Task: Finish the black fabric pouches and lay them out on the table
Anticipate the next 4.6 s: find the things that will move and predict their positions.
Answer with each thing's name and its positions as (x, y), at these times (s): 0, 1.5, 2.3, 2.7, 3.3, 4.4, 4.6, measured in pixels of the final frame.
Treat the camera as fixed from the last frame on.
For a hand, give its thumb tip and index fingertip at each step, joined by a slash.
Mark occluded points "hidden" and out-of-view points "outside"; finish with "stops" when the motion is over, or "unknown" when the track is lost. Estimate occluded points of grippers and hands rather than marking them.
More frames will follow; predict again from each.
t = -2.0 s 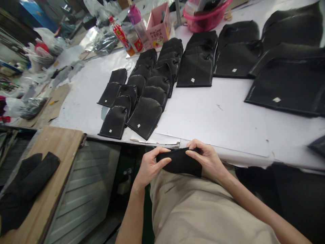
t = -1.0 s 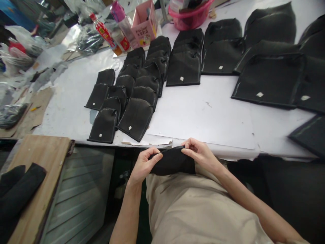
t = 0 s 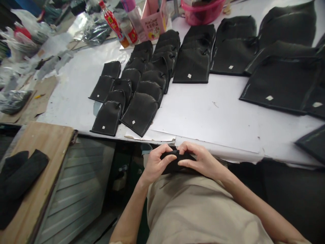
black fabric pouch: (177, 163) (185, 168) (184, 169) (184, 170) (186, 173) (186, 166) (187, 166)
left hand: (175, 154)/(171, 159) (183, 157)/(182, 161) (184, 155)/(183, 159) (186, 156)/(184, 159) (187, 157)/(183, 160) (193, 160)/(183, 156) (193, 159)/(182, 155)
right hand: (178, 161)/(182, 158) (187, 159)/(185, 150) (189, 162)/(192, 162) (189, 163)/(192, 164) (189, 164)/(192, 164) (193, 155)/(195, 154) (193, 155)/(196, 152)

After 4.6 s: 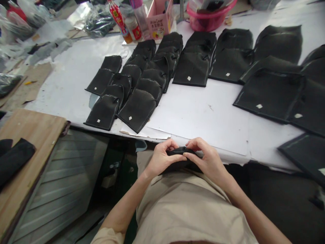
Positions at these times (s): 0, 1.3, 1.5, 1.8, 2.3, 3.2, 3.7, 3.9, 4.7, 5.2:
black fabric pouch: (180, 163) (180, 162) (185, 160) (186, 161) (186, 161) (185, 164) (183, 163) (182, 164) (179, 161) (180, 161)
left hand: (186, 157)/(177, 153) (188, 155)/(179, 155) (189, 157)/(179, 156) (189, 157)/(180, 156) (189, 156)/(182, 155) (189, 153)/(181, 157) (184, 151)/(180, 156) (182, 150)/(179, 155) (176, 146)/(172, 153) (179, 146)/(176, 153)
right hand: (186, 153)/(189, 150) (187, 153)/(188, 156) (190, 147)/(189, 148) (188, 148)/(189, 145) (190, 151)/(190, 147) (189, 151)/(187, 150) (190, 157)/(190, 154) (188, 160)/(190, 155) (188, 157)/(192, 156) (188, 150)/(191, 154)

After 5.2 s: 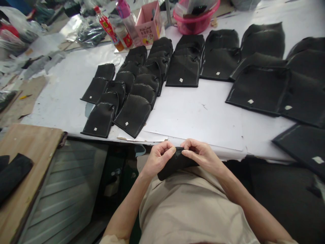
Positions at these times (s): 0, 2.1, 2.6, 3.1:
black fabric pouch: (176, 163) hidden (217, 151) (185, 151)

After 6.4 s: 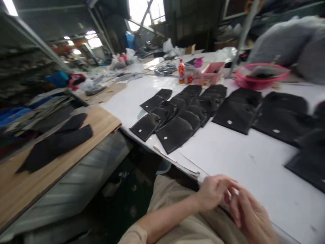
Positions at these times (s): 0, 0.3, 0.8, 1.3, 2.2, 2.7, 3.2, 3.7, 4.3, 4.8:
black fabric pouch: (309, 166) (309, 166) hidden outside (248, 201) (241, 196) (241, 192) (241, 198) (237, 196) (234, 195)
left hand: (232, 179)/(239, 183) (235, 184)/(230, 186) unknown
right hand: (236, 191)/(224, 183) (236, 202)/(228, 188) outside outside (287, 211)/(279, 205) (270, 200)/(260, 202) (280, 207)/(264, 210) (285, 212)/(261, 205) (261, 203)/(253, 197) (262, 207)/(248, 191)

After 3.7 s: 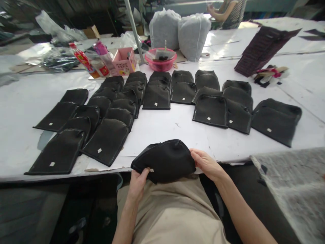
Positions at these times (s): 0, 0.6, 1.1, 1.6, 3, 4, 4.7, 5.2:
black fabric pouch: (165, 161) (161, 162) (160, 163) (174, 164) (165, 171) (155, 170) stops
left hand: (148, 164)/(146, 157) (149, 166)/(149, 159) (149, 165)/(150, 160) (154, 169)/(152, 150) (142, 154)/(147, 151) (132, 163)/(135, 159) unknown
right hand: (190, 149)/(182, 153) (178, 154)/(175, 152) (179, 156)/(174, 150) (191, 166)/(190, 162) unknown

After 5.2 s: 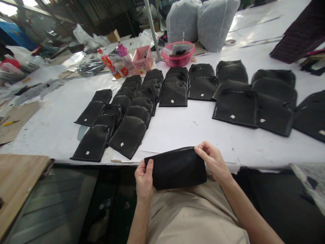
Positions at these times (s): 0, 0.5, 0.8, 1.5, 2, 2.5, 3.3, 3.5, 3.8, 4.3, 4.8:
black fabric pouch: (176, 169) (180, 169) (184, 170) (183, 174) (180, 175) (179, 176) (183, 178) stops
left hand: (152, 160)/(154, 158) (162, 166)/(162, 163) (174, 166)/(175, 163) (176, 166)/(172, 174) (176, 162)/(175, 168) (174, 158)/(174, 165) (180, 163)/(176, 166) (180, 163)/(177, 166) (181, 164)/(178, 167) (180, 163)/(177, 166) (179, 163)/(176, 166)
right hand: (196, 147)/(200, 153) (195, 150)/(200, 156) (192, 152)/(198, 157) (190, 153)/(194, 158) (181, 164)/(187, 162) (181, 165)/(183, 167) (183, 160)/(184, 160) (182, 162)/(182, 157) stops

